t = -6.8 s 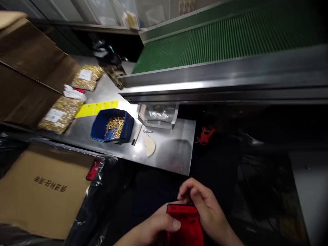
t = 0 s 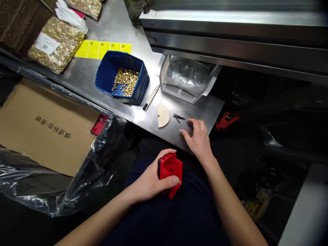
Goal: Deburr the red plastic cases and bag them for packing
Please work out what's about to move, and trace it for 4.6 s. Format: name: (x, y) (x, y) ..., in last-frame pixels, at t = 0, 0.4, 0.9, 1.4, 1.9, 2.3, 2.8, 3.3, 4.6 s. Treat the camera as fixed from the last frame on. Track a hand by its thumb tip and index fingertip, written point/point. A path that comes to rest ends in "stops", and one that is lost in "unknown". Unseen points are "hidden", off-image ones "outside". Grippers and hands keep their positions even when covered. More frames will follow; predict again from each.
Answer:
red plastic case with black trim: (170, 174) (180, 166) (190, 168) (194, 173) (194, 171) (194, 169) (192, 168) (193, 169) (189, 177)
left hand: (181, 179)/(176, 153) (182, 152)/(181, 146) (186, 141)/(197, 146) (193, 152)/(196, 149) (196, 161)/(203, 160) (195, 161)/(202, 157) (194, 157)/(201, 158) (194, 153)/(198, 153) (190, 155)/(201, 159)
right hand: (183, 130)/(187, 122) (182, 189)/(178, 182) (189, 190)/(186, 191) (193, 183)/(189, 182) (194, 174)/(188, 171) (193, 173)/(187, 170) (199, 165)/(198, 182) (212, 173)/(188, 166) (207, 166)/(190, 179)

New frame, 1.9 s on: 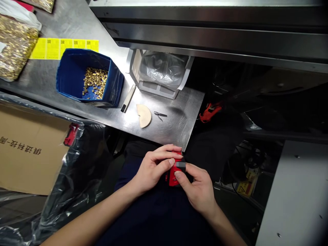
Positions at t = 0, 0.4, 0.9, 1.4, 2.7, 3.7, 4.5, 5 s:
red plastic case with black trim: (176, 169) (176, 168) (174, 167) (174, 168) (172, 176) (170, 163) (175, 159) (168, 157)
left hand: (176, 159)/(184, 157) (175, 161)/(182, 154) (174, 157)/(181, 156) (174, 152)/(180, 150) (171, 154)/(183, 156) (173, 160)/(173, 144) (170, 170)/(165, 138) (154, 167)/(159, 132)
right hand: (176, 173)/(171, 171) (175, 172)/(169, 169) (181, 163)/(182, 180) (191, 171)/(171, 165) (190, 162)/(175, 178) (170, 171)/(168, 170) (194, 156)/(186, 164) (176, 171)/(171, 154)

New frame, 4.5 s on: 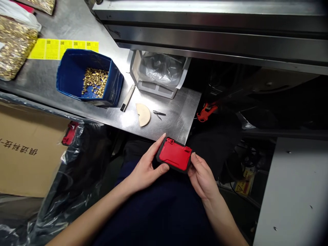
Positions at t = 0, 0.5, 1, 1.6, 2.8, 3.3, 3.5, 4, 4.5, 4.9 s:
red plastic case with black trim: (174, 155) (168, 153) (106, 163) (135, 177) (151, 190) (150, 188) (150, 189) (150, 188) stops
beige half-round felt pad: (143, 115) (143, 115) (141, 115) (166, 171) (161, 189) (159, 187) (160, 192) (160, 193) (166, 191) (157, 185)
left hand: (170, 165)/(164, 135) (155, 161)/(159, 130) (83, 156)/(111, 138) (126, 151)/(146, 153) (152, 161)/(163, 169) (151, 161)/(162, 169) (150, 161)/(161, 168) (151, 161)/(161, 168) stops
right hand: (192, 151)/(184, 160) (175, 165)/(170, 150) (143, 119)/(147, 115) (161, 173)/(159, 167) (166, 196)/(170, 200) (167, 196)/(168, 202) (167, 197)/(168, 203) (164, 195)/(168, 201) (165, 191)/(168, 197) (160, 191)/(165, 195)

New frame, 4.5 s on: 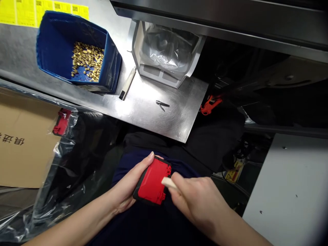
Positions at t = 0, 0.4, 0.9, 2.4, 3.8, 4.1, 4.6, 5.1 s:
red plastic case with black trim: (153, 180) (155, 180) (158, 180) (157, 179) (133, 158) (138, 159) (136, 163) (157, 172)
beige half-round felt pad: (169, 183) (160, 178) (163, 184) (165, 185) (134, 109) stops
orange air blow gun: (210, 105) (210, 105) (210, 105) (210, 105) (207, 142) (171, 164) (164, 165) (203, 163)
left hand: (156, 153)/(164, 161) (157, 153)/(165, 162) (158, 152)/(166, 162) (157, 151)/(165, 159) (131, 146)/(136, 137) (132, 151)/(138, 140) (125, 147)/(139, 140) (149, 180)/(170, 149)
right hand: (169, 184)/(171, 189) (164, 184)/(169, 188) (166, 182)/(171, 184) (168, 184)/(172, 188) (213, 139)/(202, 137) (179, 165)/(178, 161) (175, 166)/(175, 163) (198, 170)/(209, 169)

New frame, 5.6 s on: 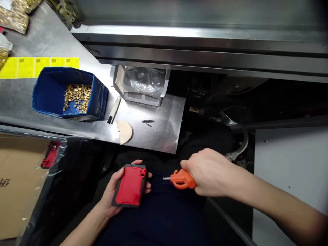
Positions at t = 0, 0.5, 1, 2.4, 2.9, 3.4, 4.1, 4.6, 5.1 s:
red plastic case with black trim: (130, 186) (138, 180) (137, 179) (160, 137) stops
orange air blow gun: (183, 179) (189, 125) (188, 118) (198, 112) stops
clear plastic bag: hidden hidden hidden hidden (145, 81) (172, 125) (203, 162) (209, 152) (196, 157)
left hand: (125, 167)/(140, 160) (136, 169)/(141, 158) (140, 170)/(138, 158) (153, 122)/(153, 119) (143, 79)/(144, 80) (173, 137)/(178, 135) (200, 150)/(193, 152) (208, 169)/(208, 164) (184, 152)/(179, 158)
right hand: (201, 185)/(198, 183) (193, 123)/(187, 119) (189, 119)/(188, 112) (216, 128)/(213, 127) (214, 125)/(210, 124) (167, 142)/(166, 128) (212, 158)/(208, 160) (207, 157)/(206, 162) (198, 165)/(208, 175)

